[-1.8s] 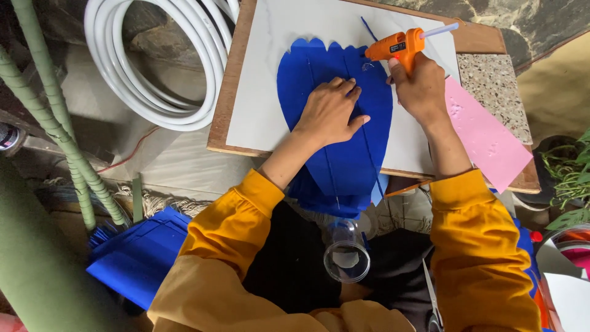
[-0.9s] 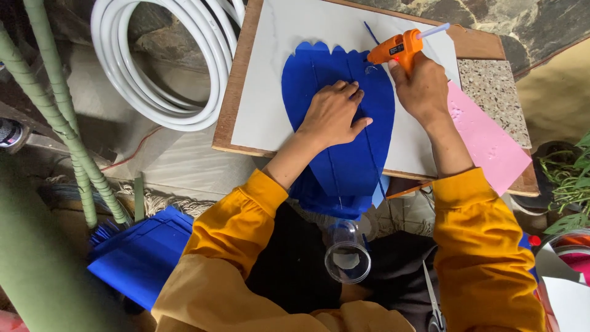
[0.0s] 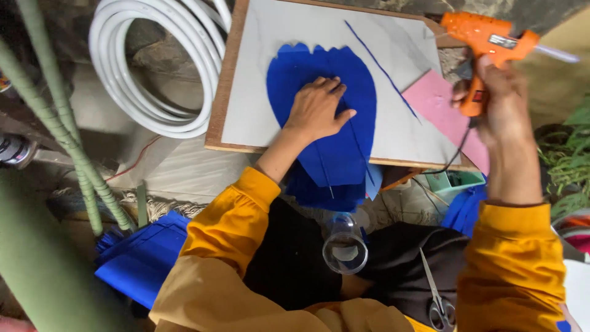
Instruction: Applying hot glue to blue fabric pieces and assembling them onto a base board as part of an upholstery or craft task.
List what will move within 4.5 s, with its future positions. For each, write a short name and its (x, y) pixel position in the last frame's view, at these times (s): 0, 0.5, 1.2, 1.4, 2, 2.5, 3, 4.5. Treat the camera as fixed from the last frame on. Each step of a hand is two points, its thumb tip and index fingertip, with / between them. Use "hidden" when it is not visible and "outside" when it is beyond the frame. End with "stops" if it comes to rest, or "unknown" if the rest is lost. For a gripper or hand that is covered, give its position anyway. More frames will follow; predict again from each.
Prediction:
orange hot glue gun: (489, 42) (489, 99) (486, 106) stops
blue scalloped fabric petal: (324, 113) (332, 115) (328, 116) (329, 116) (330, 111) (338, 113) stops
thin blue-wrapped wire: (353, 126) (363, 131) (359, 126) (360, 124) (355, 115) stops
left hand: (352, 111)/(340, 85) (348, 110)/(338, 87) (332, 99)/(328, 89) (327, 102)/(320, 88) (332, 102)/(327, 81) (333, 107)/(328, 75) (332, 107)/(330, 76) (331, 102)/(332, 69)
right hand: (484, 61)/(472, 65) (484, 119)/(490, 123) (375, 131)/(373, 123) (382, 128)/(377, 121) (377, 120)/(366, 108) (377, 125)/(366, 112) (373, 124)/(363, 112) (390, 143)/(387, 121)

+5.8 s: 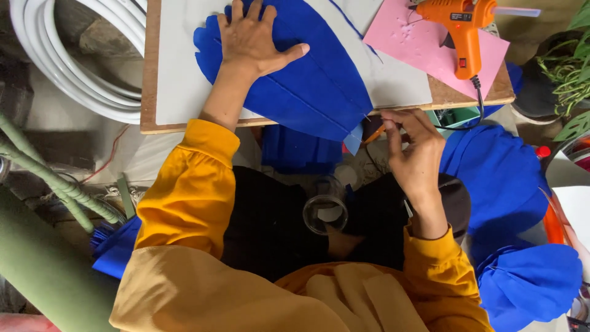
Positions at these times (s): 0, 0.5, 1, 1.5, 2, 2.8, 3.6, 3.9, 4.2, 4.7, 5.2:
thin blue-wrapped wire: (321, 68) (316, 68) (318, 69) (318, 67) (309, 69) (312, 68) (311, 69) (310, 70) (307, 66) (326, 67) (293, 80)
left hand: (304, 49)/(271, 13) (303, 49)/(272, 4) (305, 45)/(272, 3) (305, 47)/(271, 2) (300, 48)/(268, 9) (305, 50)/(271, 10) (304, 50)/(270, 9) (304, 50)/(270, 8) (285, 31)/outside (271, 29)/(252, 10) (272, 32)/(257, 10)
right hand: (385, 126)/(383, 114) (366, 127)/(366, 123) (368, 128)/(367, 127) (365, 121)/(367, 114) (350, 124)/(348, 112) (352, 131)/(347, 113) (349, 131)/(345, 115) (348, 133)/(342, 115) (345, 126)/(342, 111) (374, 96)/(366, 83) (361, 114)/(355, 102)

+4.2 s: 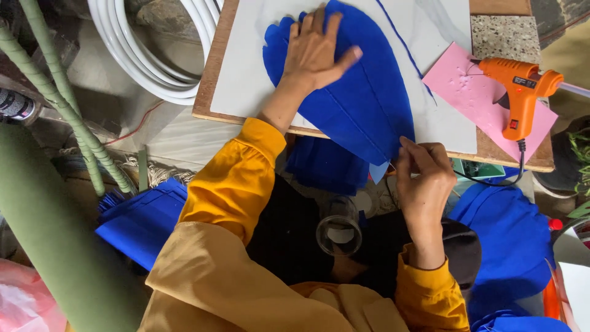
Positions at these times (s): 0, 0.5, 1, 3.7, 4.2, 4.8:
orange hot glue gun: (521, 82) (521, 82) (521, 82) (533, 84) (580, 64) (424, 40)
blue scalloped fabric petal: (343, 79) (342, 81) (343, 82) (335, 82) (329, 78) (329, 78)
thin blue-wrapped wire: (372, 89) (403, 95) (366, 100) (365, 95) (365, 95) (359, 91)
left hand: (354, 50)/(335, 15) (340, 46)/(327, 25) (340, 48)/(331, 25) (342, 32)/(361, 23) (350, 117)/(363, 120) (345, 135)/(346, 139)
right hand: (402, 153)/(403, 139) (438, 132)/(435, 118) (421, 146)/(418, 133) (514, 106)/(523, 111) (539, 74)/(535, 69) (411, 49)/(400, 46)

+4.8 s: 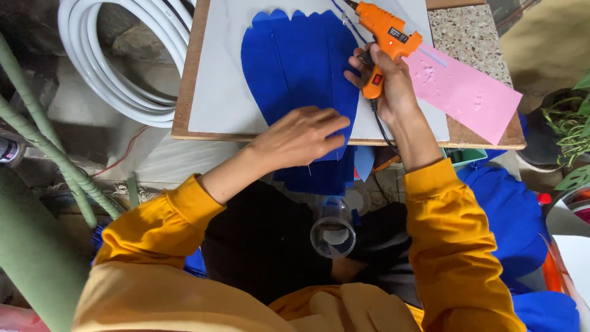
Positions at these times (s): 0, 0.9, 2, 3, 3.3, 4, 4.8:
orange hot glue gun: (389, 37) (363, 6) (345, 8) (348, 16) (348, 19) (340, 6) (343, 21)
blue scalloped fabric petal: (301, 81) (294, 72) (273, 72) stops
thin blue-wrapped wire: (333, 92) (296, 76) (296, 80) stops
left hand: (326, 135)/(327, 139) (302, 95)/(303, 77) (302, 100)/(302, 84) stops
right hand: (378, 47)/(367, 45) (351, 26)/(354, 40) (341, 24)/(351, 32) (345, 34)/(361, 47) (346, 36)/(361, 48) (337, 22)/(355, 32) (341, 39)/(362, 53)

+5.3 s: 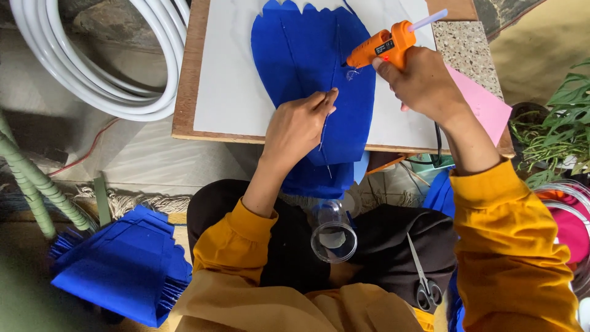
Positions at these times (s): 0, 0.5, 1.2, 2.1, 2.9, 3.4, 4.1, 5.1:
orange hot glue gun: (385, 48) (392, 73) (399, 109) (404, 125) (409, 139) (543, 118) (494, 91) (510, 94)
thin blue-wrapped wire: (332, 87) (333, 86) (332, 86) (331, 79) (331, 76) (334, 75) (334, 75) (348, 98)
left hand: (327, 106)/(331, 90) (328, 105)/(330, 88) (328, 104)/(331, 85) (326, 94)/(330, 77) (328, 90)/(331, 73) (327, 91)/(330, 73) (327, 88)/(334, 71) (355, 103)/(351, 84)
right hand: (376, 66)/(396, 88) (385, 89)/(408, 112) (394, 126)/(414, 142) (401, 143)/(428, 161) (408, 156)/(429, 167) (527, 137)/(521, 119) (483, 106)/(485, 95) (358, 145)/(369, 120)

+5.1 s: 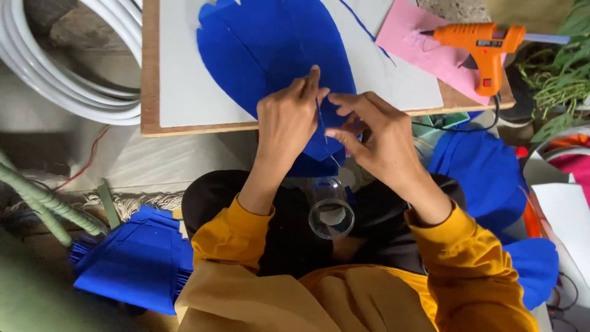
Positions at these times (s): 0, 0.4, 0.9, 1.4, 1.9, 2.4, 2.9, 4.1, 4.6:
blue scalloped fabric petal: (281, 63) (289, 70) (292, 68) (293, 68) (291, 69) (292, 69) hidden (292, 54) (318, 95)
thin blue-wrapped wire: (314, 83) (324, 80) (337, 77) (326, 73) (325, 73) (326, 74) (333, 72) (328, 66) (345, 98)
left hand: (323, 88)/(314, 68) (306, 84)/(293, 58) (278, 22)/outside (288, 16)/(284, 9) (314, 38)/(288, 9) (316, 37)/(288, 8) unknown
right hand: (324, 131)/(330, 104) (344, 118)/(344, 111) (362, 125)/(365, 115) (355, 128)/(356, 120) (356, 124)/(357, 118) (360, 128)/(360, 119) (360, 132)/(359, 118) (359, 123)/(358, 117) (373, 148)/(378, 124)

